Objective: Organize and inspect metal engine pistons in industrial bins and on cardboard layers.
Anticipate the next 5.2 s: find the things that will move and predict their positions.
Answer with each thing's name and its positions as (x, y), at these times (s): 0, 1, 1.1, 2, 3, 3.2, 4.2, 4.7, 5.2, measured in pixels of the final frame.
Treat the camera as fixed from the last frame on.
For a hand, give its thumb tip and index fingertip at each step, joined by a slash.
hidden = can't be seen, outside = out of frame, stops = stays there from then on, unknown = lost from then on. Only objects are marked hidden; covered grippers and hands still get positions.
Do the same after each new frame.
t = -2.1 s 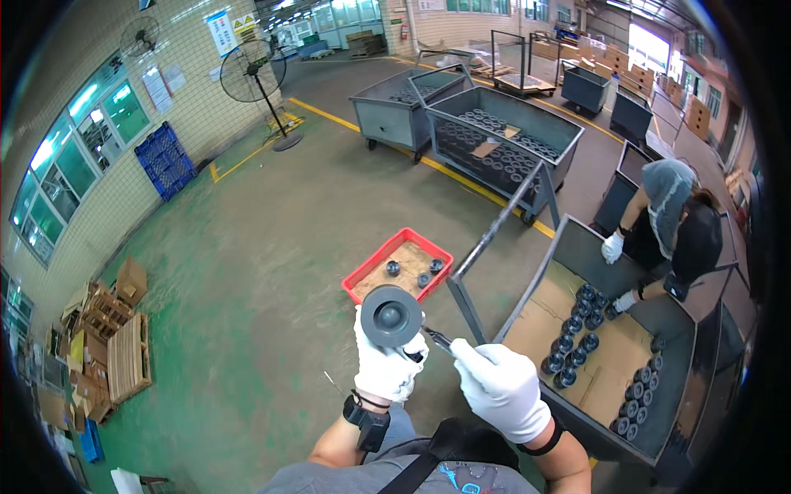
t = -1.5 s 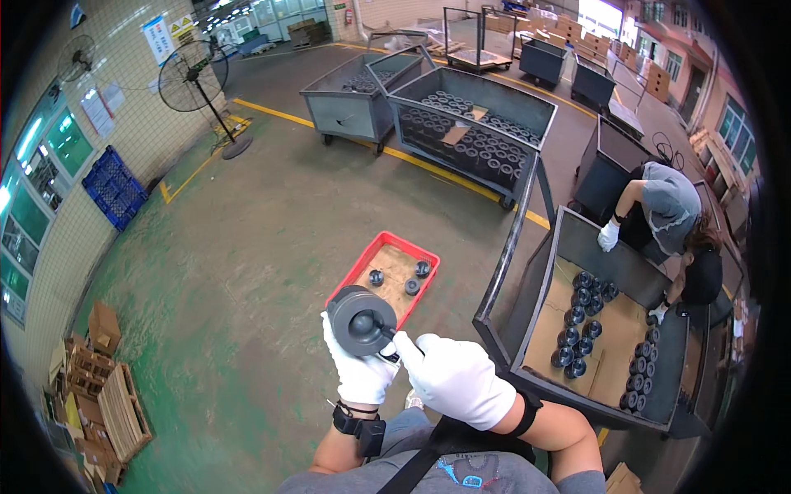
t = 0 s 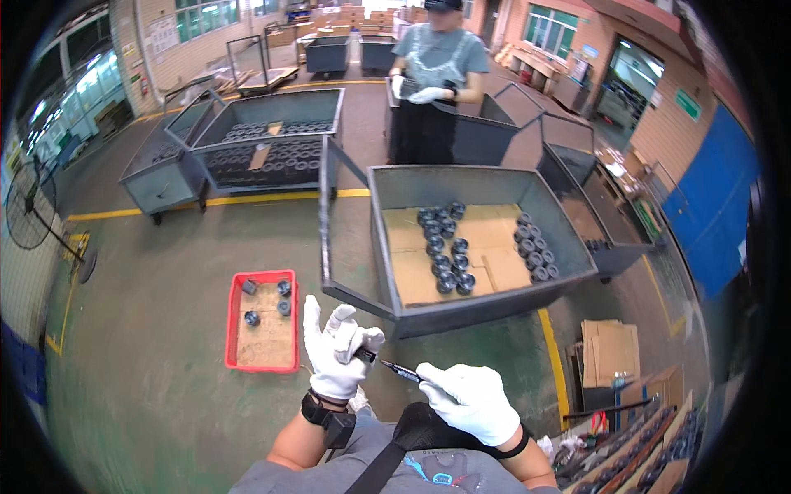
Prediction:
black marker pen: (403, 372) (625, 428) hidden hidden hidden hidden hidden hidden hidden
dark gray metal piston: hidden hidden hidden hidden hidden hidden (578, 278) (590, 353) (629, 378)
left hand: (309, 306)/(346, 312) (646, 393)/(640, 400) (646, 357)/(651, 355) (574, 284)/(576, 289) (580, 326)/(571, 329) (570, 311)/(561, 314) (599, 284)/(580, 263) (599, 377)/(584, 357) (647, 396)/(626, 393)
right hand: (428, 389)/(425, 372) (613, 442)/(607, 433) (651, 448)/(657, 441) (711, 382)/(717, 373) (517, 310)/(513, 312) (516, 313)/(514, 315) (575, 285)/(547, 296) (574, 308)/(560, 322) (607, 342)/(598, 366)

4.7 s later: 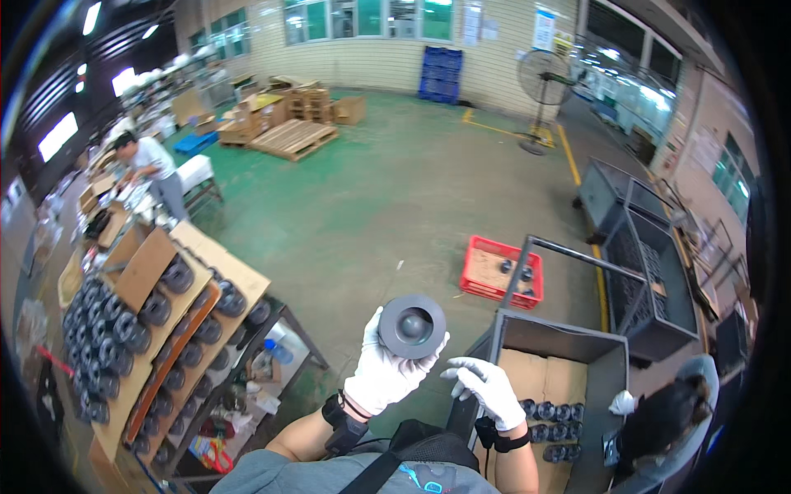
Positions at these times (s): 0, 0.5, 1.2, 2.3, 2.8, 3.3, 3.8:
dark gray metal piston: (412, 326) (317, 360) (383, 322) (374, 404) (403, 386) (401, 334) (381, 279)
left hand: (380, 312)/(416, 311) (277, 341)/(322, 327) (361, 310)/(418, 332) (362, 376)/(354, 327) (350, 319)/(398, 324) (370, 306)/(398, 305) (373, 286)/(406, 302)
right hand: (459, 372)/(451, 363) (389, 379)/(387, 331) (385, 388)/(415, 319) (374, 424)/(404, 355) (388, 406)/(411, 353) (392, 383)/(428, 321) (392, 345)/(404, 321)

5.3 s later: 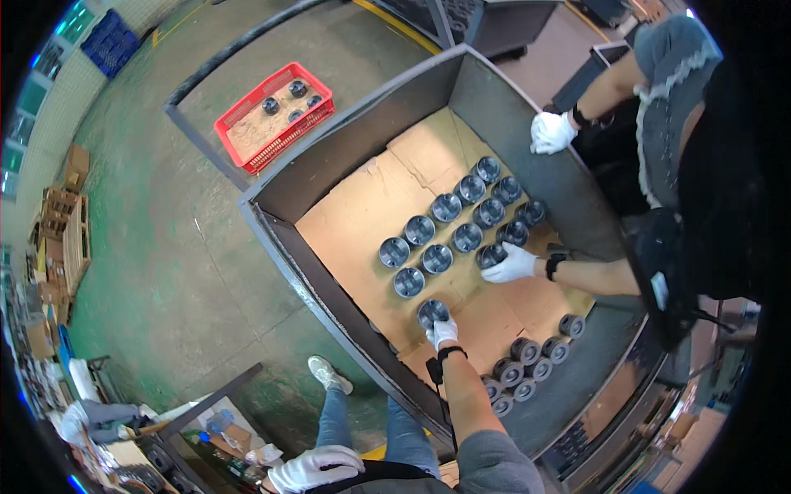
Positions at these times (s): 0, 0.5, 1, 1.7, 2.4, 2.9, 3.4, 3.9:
dark gray metal piston: hidden (459, 405) (438, 408) (322, 413) (117, 426) outside outside outside
left hand: (352, 476)/(361, 470) (356, 474)/(367, 472) outside/(363, 469) (272, 483)/(253, 423) (108, 433)/(108, 413) outside/(132, 483) outside/(133, 491) (126, 475)/(126, 464)
right hand: (434, 320)/(436, 308) (455, 393)/(472, 395) (440, 403)/(445, 398) (378, 453)/(323, 391) (147, 471)/(156, 441) outside/(149, 470) outside/(156, 491) outside

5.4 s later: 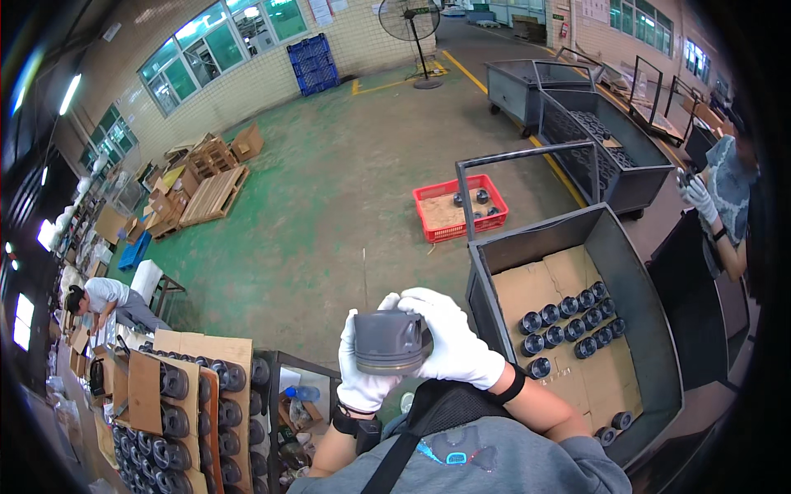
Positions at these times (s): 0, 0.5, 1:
dark gray metal piston: (391, 341) (377, 337) (359, 336)
left hand: (348, 313)/(393, 302) (314, 322)/(350, 302) (335, 309)/(380, 308)
right hand: (402, 365)/(405, 304) (398, 361)/(389, 298) (376, 369)/(373, 323)

